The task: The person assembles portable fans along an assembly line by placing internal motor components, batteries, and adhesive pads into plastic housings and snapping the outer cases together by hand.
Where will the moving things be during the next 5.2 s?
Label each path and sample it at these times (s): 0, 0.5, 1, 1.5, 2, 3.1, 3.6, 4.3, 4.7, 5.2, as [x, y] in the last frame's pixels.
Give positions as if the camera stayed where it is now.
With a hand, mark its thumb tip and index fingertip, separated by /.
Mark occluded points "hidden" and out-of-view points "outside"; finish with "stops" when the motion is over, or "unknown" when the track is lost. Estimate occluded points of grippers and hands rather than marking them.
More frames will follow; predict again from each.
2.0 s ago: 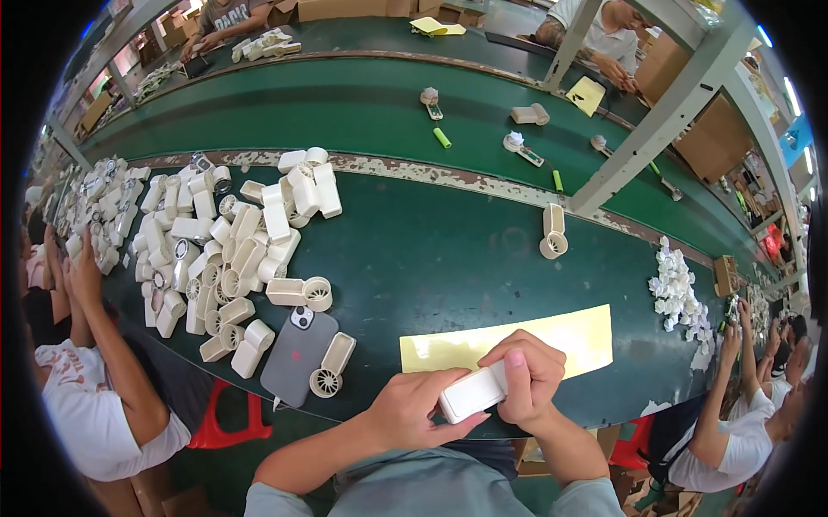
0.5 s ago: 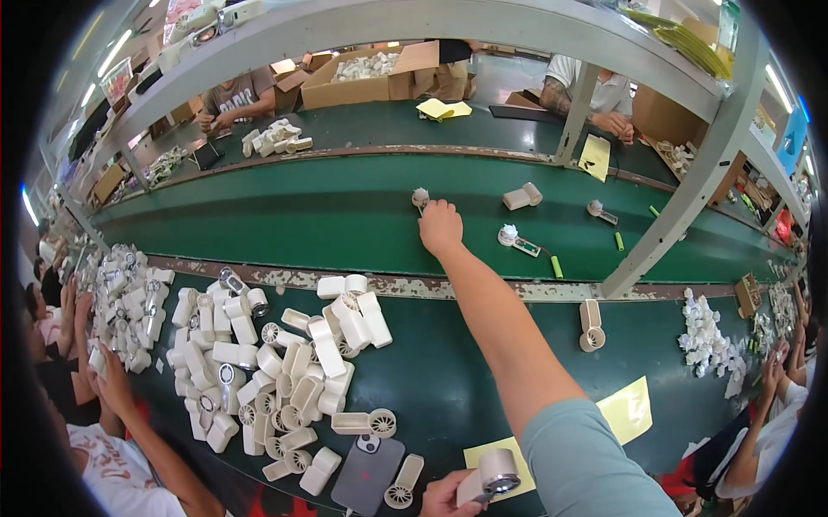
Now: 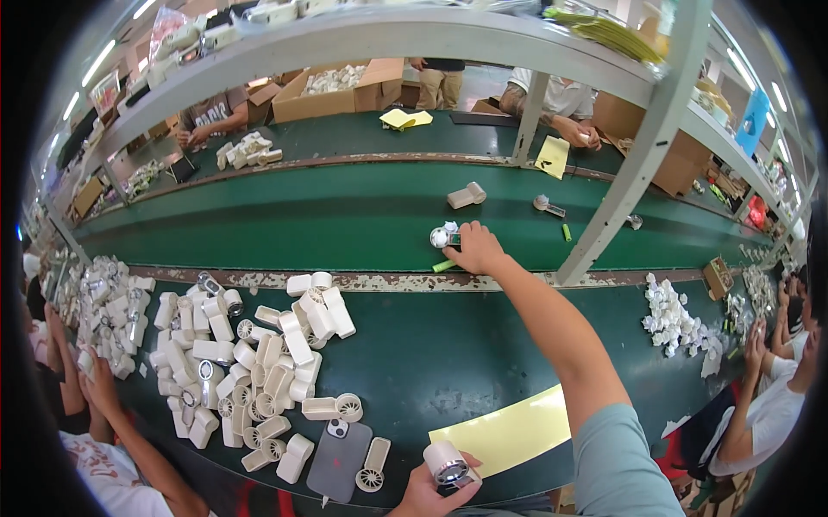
white handheld fan: [448, 468] [466, 469] [504, 469] [554, 462] [543, 469] [377, 288] stops
fan motor assembly with green battery: [453, 233] [481, 322] [501, 386] [496, 382] [496, 382] [501, 362] [563, 371] [521, 473] [513, 442] [509, 440]
fan motor assembly with green battery: [444, 239] [472, 313] [493, 378] stops
cream plastic fan housing: hidden hidden hidden hidden hidden hidden [300, 354] [457, 457] [465, 474] [467, 472]
left hand: [474, 479]/[468, 470] [467, 478]/[445, 426] [440, 445]/[479, 465] [512, 483]/[508, 447] [512, 484]/[513, 457] [372, 283]/[356, 248] [335, 329]/[311, 303] [434, 444]/[453, 415] [462, 479]/[465, 439] [465, 485]/[465, 449]
right hand: [452, 250]/[467, 234] [491, 330]/[495, 313] [520, 431]/[509, 392] [537, 443]/[524, 442] [553, 446]/[520, 450] [493, 389]/[482, 369] [571, 378]/[585, 338] [554, 481]/[522, 429] [534, 452]/[531, 401] [532, 451]/[524, 400]

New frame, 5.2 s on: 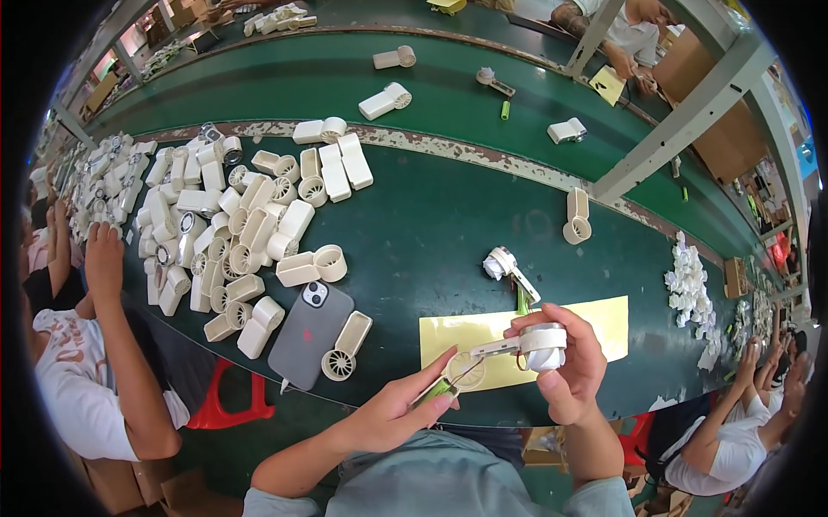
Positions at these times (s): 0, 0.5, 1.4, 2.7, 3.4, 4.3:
fan motor assembly with green battery: [521, 346] [501, 317] [451, 288] [464, 287] [471, 288] [472, 298]
cream plastic fan housing: [453, 380] [444, 373] [450, 329] [445, 325] [455, 332] [446, 361]
small black adhesive pad: hidden hidden [472, 385] [479, 362] [453, 361] hidden
left hand: [447, 396]/[456, 350] [444, 377]/[458, 360] [453, 341]/[449, 327] [445, 335]/[443, 309] [444, 349]/[457, 309] [446, 370]/[475, 327]
right hand: [543, 371]/[548, 299] [528, 332]/[520, 271] [482, 405]/[482, 398] [491, 371]/[477, 354] [475, 364]/[470, 355] [474, 379]/[459, 367]

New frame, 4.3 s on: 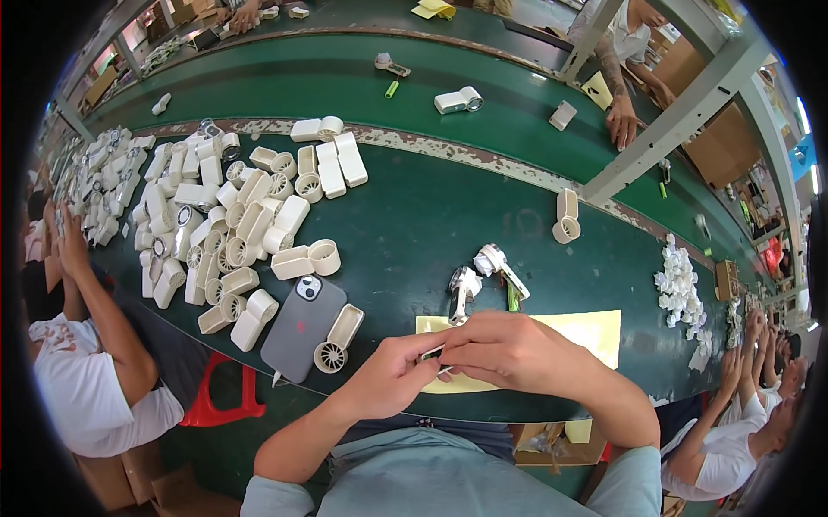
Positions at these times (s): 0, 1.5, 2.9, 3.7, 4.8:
fan motor assembly with green battery: [463, 292] [448, 360] [456, 358] [473, 380] [514, 357]
cream plastic fan housing: [437, 354] [449, 383] [455, 374] [469, 361] [500, 363]
left hand: [437, 363]/[466, 320] [449, 393]/[448, 362] [444, 385]/[443, 349] [468, 395]/[463, 342] [476, 385]/[470, 383]
right hand: [465, 371]/[450, 358] [482, 374]/[469, 350] [494, 375]/[478, 352] [500, 326]/[480, 338] [543, 351]/[510, 318]

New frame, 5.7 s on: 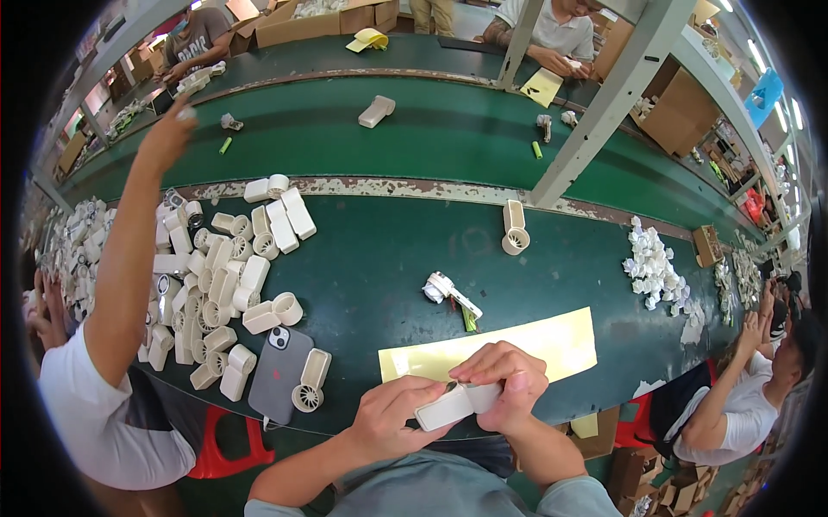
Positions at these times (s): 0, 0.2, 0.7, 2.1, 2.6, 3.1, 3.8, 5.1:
fan motor assembly with green battery: [459, 386] [453, 385] [446, 325] [353, 132] [353, 132] [353, 132] [353, 132] hidden
fan motor assembly with green battery: [449, 292] [449, 292] [449, 292] [496, 313] [501, 320] [476, 325] [427, 376] hidden
cream plastic fan housing: [455, 406] [450, 405] [436, 337] [358, 126] [358, 126] [358, 126] [358, 126] hidden
cream plastic fan housing: [515, 227] [515, 227] [515, 227] [495, 221] [456, 366] [455, 399] [441, 387] hidden
yellow adhesive backing sheet: [490, 354] [490, 354] [490, 354] [490, 354] [490, 354] [490, 354] [536, 462] hidden
left hand: [454, 416]/[441, 390] [452, 411]/[441, 384] [436, 354]/[423, 317] [483, 232]/[489, 217] [431, 338]/[477, 356] [449, 401]/[462, 419] [431, 388]/[449, 406] [456, 414]/[471, 397]
right hand: [527, 374]/[480, 378] [518, 369]/[475, 375] [488, 308]/[479, 288] [492, 335]/[495, 293] [496, 352]/[511, 286] [488, 331]/[485, 291] [547, 479]/[549, 475] unknown

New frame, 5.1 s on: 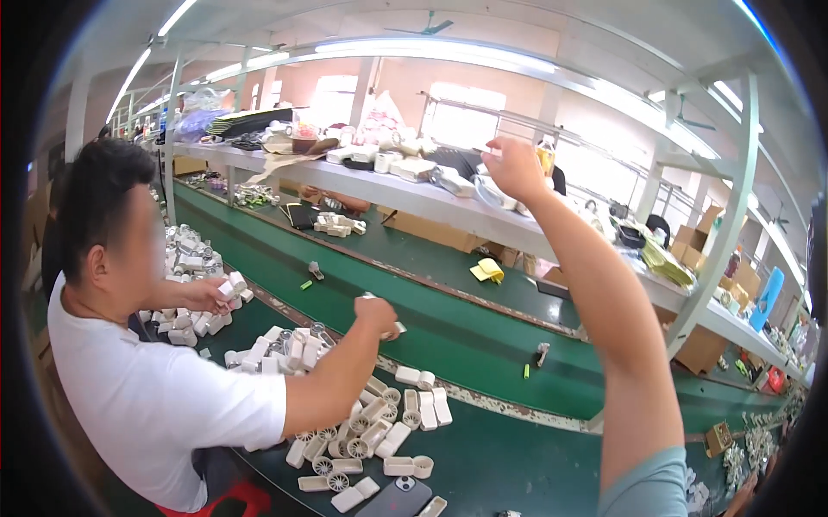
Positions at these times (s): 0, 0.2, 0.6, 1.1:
left hand: outside [323, 353]/[317, 342] [256, 353]/[261, 350] [210, 341]/[211, 326]
right hand: [487, 155]/[494, 151] [450, 162]/[469, 155] [453, 167]/[469, 161] [459, 155]/[462, 154]

